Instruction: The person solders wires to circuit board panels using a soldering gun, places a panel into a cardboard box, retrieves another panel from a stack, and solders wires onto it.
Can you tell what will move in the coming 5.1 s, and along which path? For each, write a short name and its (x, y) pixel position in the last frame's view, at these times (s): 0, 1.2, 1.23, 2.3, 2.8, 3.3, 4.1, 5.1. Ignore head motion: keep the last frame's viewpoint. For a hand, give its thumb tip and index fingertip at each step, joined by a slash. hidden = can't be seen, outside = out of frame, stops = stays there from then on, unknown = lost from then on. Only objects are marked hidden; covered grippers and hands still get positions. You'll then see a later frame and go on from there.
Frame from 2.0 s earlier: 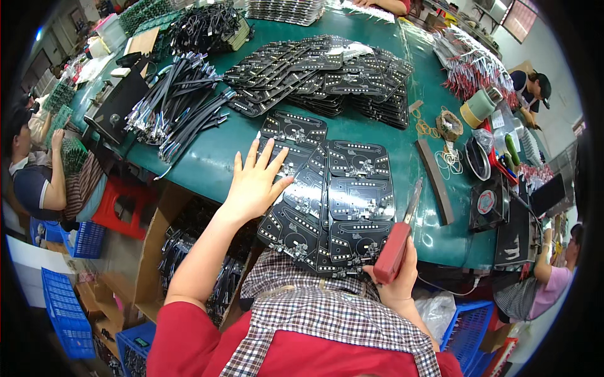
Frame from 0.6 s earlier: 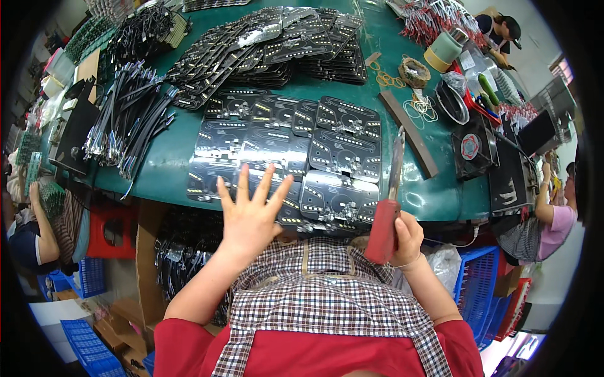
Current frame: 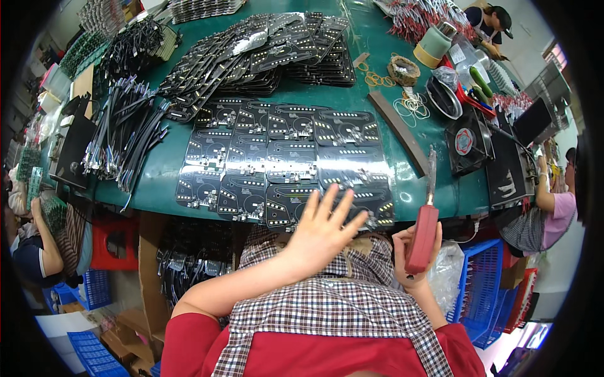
red soldering gun: (422, 238) (388, 235) (386, 236) (387, 237) (395, 238) (393, 244) (408, 232) (420, 250)
black circuit board panel: (206, 156) (206, 156) (206, 156) (210, 158) (213, 158) (214, 160) (209, 156) (225, 153)
black circuit board panel: (291, 167) (299, 166) (297, 165) (305, 174) stops
black circuit board panel: (352, 170) (359, 177) (357, 176) (363, 182) stops
left hand: (346, 237)/(363, 212) (313, 238)/(328, 205) (312, 238)/(327, 204) (211, 167)/(192, 142) (209, 177)/(213, 155) (211, 190)/(214, 162) (250, 178)/(237, 136) (252, 167)/(253, 128)
right hand: (393, 238)/(435, 222) (363, 247)/(399, 219) (364, 247)/(398, 220) (368, 244)/(394, 219) (376, 244)/(406, 218) (374, 247)/(402, 222) (378, 243)/(413, 209) (392, 252)/(433, 224)

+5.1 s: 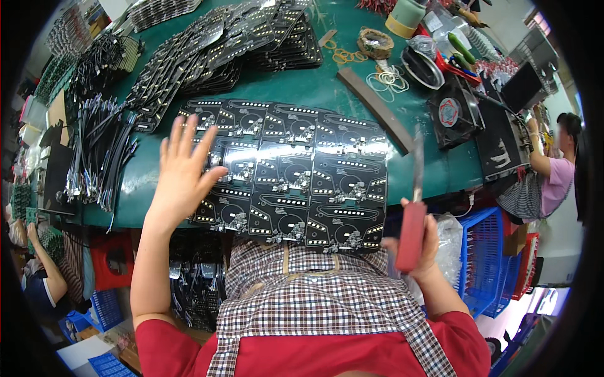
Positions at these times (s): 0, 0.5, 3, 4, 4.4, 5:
red soldering gun: (411, 236) (379, 117) hidden (288, 218) (294, 219) (306, 224)
long brown bar: (377, 108) (363, 92) (319, 115) stops
black multi-wire cable: hidden hidden (88, 90) (165, 282) stops
left hand: (221, 168)/(216, 128) (331, 258)/(353, 215) (92, 107)/(92, 92) (193, 240)/(188, 222) stops
right hand: (382, 239)/(422, 207) (393, 136)/(382, 96) unknown

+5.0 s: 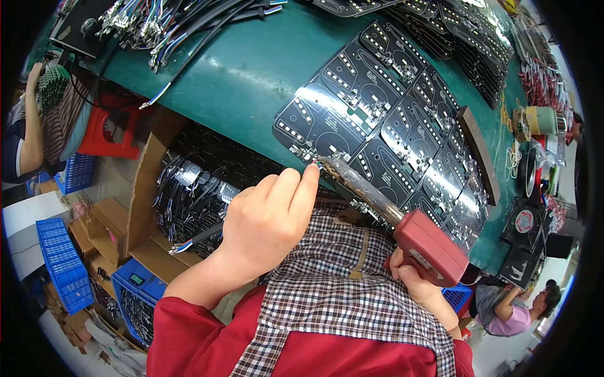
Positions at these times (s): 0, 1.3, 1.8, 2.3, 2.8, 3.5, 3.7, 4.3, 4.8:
black multi-wire cable: (213, 231) (215, 243) (216, 243) (220, 245) (228, 255) (229, 254) (231, 253) (235, 251) (238, 254)
left hand: (297, 192)/(309, 166) (297, 195)/(306, 169) (297, 196)/(306, 170) (297, 193)/(306, 171) (302, 199)/(313, 170) (305, 198)/(315, 172) (306, 195)/(315, 172) stops
right hand: (386, 272)/(394, 231) (384, 275)/(391, 242) (379, 278)/(388, 242) (391, 273)/(392, 248) (385, 278)/(401, 230) (387, 275)/(392, 243) (386, 275)/(402, 228) (387, 272)/(398, 233) (378, 272)/(387, 240)

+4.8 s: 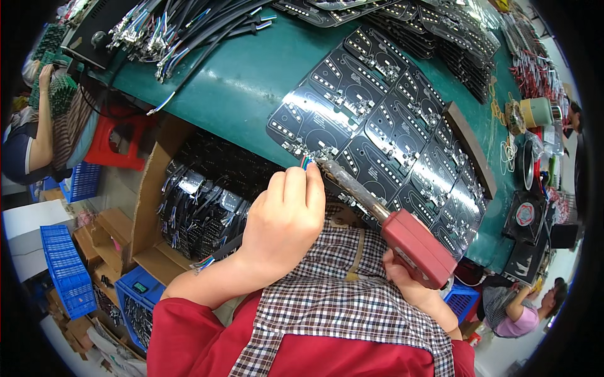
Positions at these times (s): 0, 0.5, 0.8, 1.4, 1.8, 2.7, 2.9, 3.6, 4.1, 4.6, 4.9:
red soldering gun: (418, 248) (537, 270) (577, 160) (499, 100) (529, 141) (470, 169) (468, 176) (465, 189) (461, 187) (466, 189) (457, 202)
black multi-wire cable: (231, 246) (226, 253) (255, 216) stops
black multi-wire cable: hidden hidden hidden outside (161, 233) (235, 190) (234, 193) (232, 197) (229, 199) (226, 203) (223, 203)
left hand: (301, 191)/(306, 168) (301, 203)/(304, 171) (240, 66)/(235, 37) (211, 5)/outside (272, 147)/(277, 127) (310, 158)/(323, 122) (308, 159)/(320, 122) (305, 156)/(317, 121) (304, 154)/(314, 124) stops
right hand: (376, 273)/(383, 240) (537, 290)/(528, 259) (568, 181)/(569, 139) (497, 125)/(476, 98) (528, 166)/(506, 135) (444, 212)/(432, 157) (451, 207)/(435, 165) (435, 228)/(433, 173) (430, 226)/(428, 175) (439, 222)/(434, 168) (421, 240)/(423, 188)

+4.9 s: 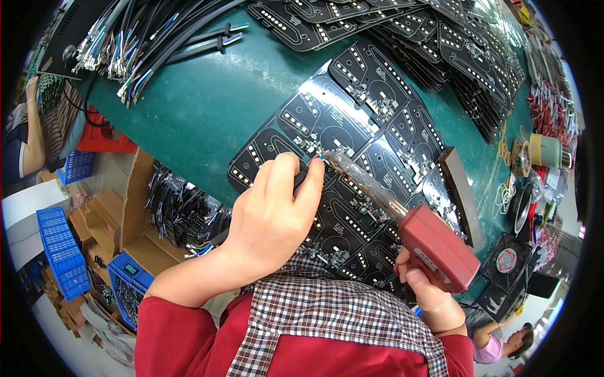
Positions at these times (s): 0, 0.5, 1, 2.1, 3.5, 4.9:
red soldering gun: (438, 247) (441, 258) (431, 259) (476, 259) (478, 195) (477, 194)
left hand: (299, 191)/(312, 163) (304, 186)/(313, 165) (309, 189)/(317, 165) (315, 202)/(322, 171) (343, 135)/(358, 112) (351, 132)/(360, 114)
right hand: (397, 277)/(411, 223) (402, 284)/(413, 229) (380, 285)/(397, 240) (439, 289)/(458, 226) (451, 224)/(441, 190) (455, 219)/(445, 187)

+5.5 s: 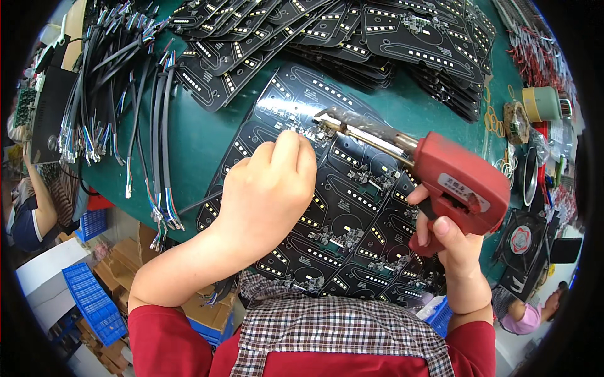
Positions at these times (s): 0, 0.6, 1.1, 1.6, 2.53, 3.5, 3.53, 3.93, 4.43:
red soldering gun: (460, 184) (450, 193) (448, 192) (454, 195) (457, 206) (445, 214) (444, 214) (463, 211) (499, 223)
black multi-wire cable: (210, 199) (216, 203) (214, 202) (211, 206) (219, 207) (227, 203) (227, 204) (231, 198) (235, 173)
left hand: (292, 168)/(296, 145) (294, 172)/(303, 141) (294, 172)/(301, 141) (295, 171)/(303, 143) (295, 166)/(301, 145) (304, 174)/(310, 151) (304, 174)/(309, 151) (303, 170)/(314, 145) (152, 152)/(148, 138)
right hand: (430, 224)/(424, 169) (421, 236)/(417, 192) (422, 224)/(416, 186) (423, 236)/(421, 187) (417, 252)/(416, 195) (405, 251)/(411, 200) (404, 252)/(411, 201) (421, 253)/(424, 199) (474, 245)/(487, 202)

